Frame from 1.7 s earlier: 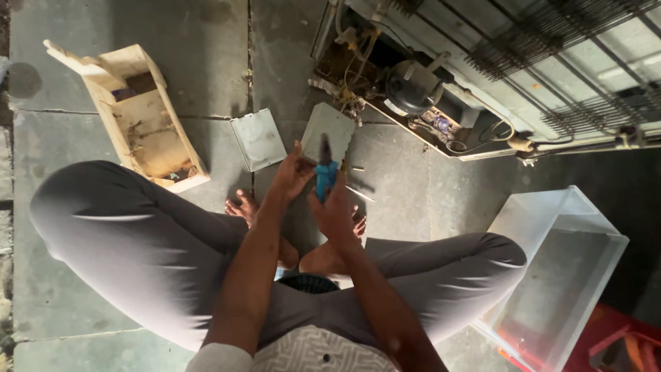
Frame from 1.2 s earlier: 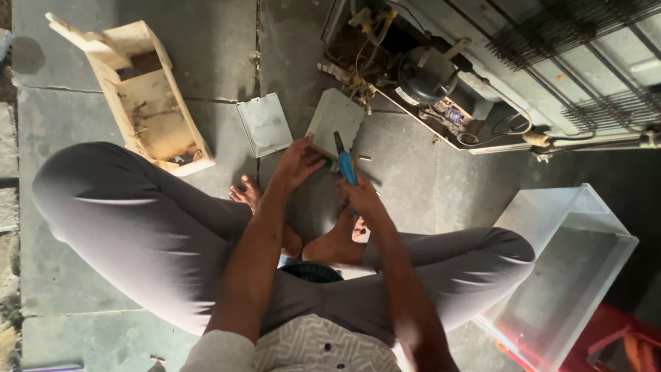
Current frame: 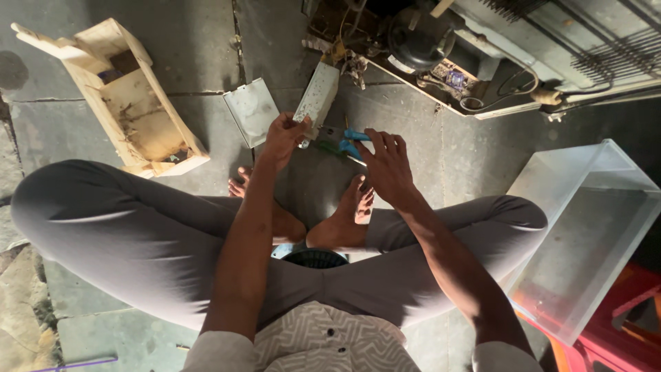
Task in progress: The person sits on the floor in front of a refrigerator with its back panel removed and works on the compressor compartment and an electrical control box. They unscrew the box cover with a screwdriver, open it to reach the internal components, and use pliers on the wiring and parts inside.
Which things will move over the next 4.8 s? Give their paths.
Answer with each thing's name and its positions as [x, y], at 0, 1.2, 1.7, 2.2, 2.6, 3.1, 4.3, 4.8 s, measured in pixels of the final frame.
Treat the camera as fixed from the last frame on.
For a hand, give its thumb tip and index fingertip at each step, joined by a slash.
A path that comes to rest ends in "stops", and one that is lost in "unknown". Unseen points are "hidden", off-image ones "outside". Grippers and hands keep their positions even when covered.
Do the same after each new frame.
blue-handled pliers: [346, 142] [362, 97] [357, 99] [356, 99] [354, 101] [356, 103] [355, 110] [351, 114]
left hand: [307, 120]/[302, 119] [314, 82]/[300, 104] [308, 80]/[296, 100] [308, 81]/[296, 99] [310, 82]/[296, 99] [312, 84]/[298, 101] [312, 88]/[301, 101] [306, 89]/[305, 95]
right hand: [367, 165]/[356, 141] [398, 124]/[380, 101] [388, 118]/[376, 101] [388, 118]/[375, 100] [386, 119]/[374, 101] [392, 119]/[376, 102] [380, 129]/[379, 121] [379, 137]/[376, 130]

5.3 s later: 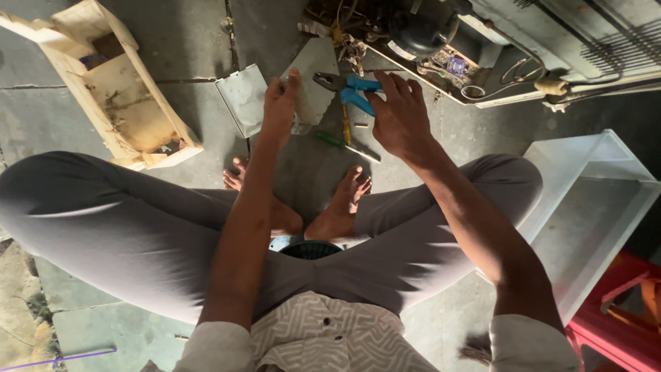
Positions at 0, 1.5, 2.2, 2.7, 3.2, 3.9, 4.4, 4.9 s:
blue-handled pliers: [348, 89] [350, 99] [348, 97] [349, 97] [347, 108] [354, 110] [332, 111] [337, 105]
grey metal control box: [313, 82] [314, 79] [314, 78] [314, 79] [316, 79] [316, 81] [326, 83] [327, 82]
left hand: [294, 73]/[290, 94] [306, 81]/[304, 89] [309, 78]/[290, 98] [309, 78]/[299, 94] [312, 85]/[300, 90] [286, 73]/[295, 76] [293, 73]/[302, 85] [293, 76]/[306, 81]
right hand: [382, 113]/[368, 94] [385, 122]/[373, 101] [386, 119]/[372, 101] [386, 120]/[373, 100] [379, 136]/[372, 121] [363, 137]/[362, 129] [339, 152]/[347, 123] [339, 148]/[347, 126]

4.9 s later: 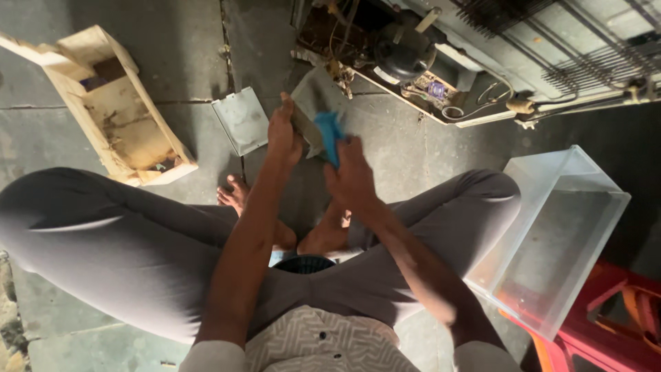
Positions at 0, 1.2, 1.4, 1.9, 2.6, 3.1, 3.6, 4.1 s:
blue-handled pliers: [327, 126] [314, 137] [321, 131] [313, 136] [311, 140] [311, 143] [321, 135] [334, 130]
grey metal control box: [317, 105] [315, 105] [314, 104] [314, 103] [312, 104] [309, 105] [306, 108] [301, 104]
left hand: [285, 100]/[297, 105] [277, 97]/[291, 104] [277, 96]/[290, 107] [277, 97]/[291, 100] [305, 106]/[293, 107] [300, 107]/[291, 110] [284, 111]/[285, 112] [280, 107]/[274, 109]
right hand: [330, 166]/[337, 146] [321, 174]/[328, 155] [322, 171]/[330, 154] [320, 174]/[326, 157] [317, 181]/[323, 158] [321, 184]/[323, 163] [326, 170]/[327, 167] [337, 167]/[339, 166]

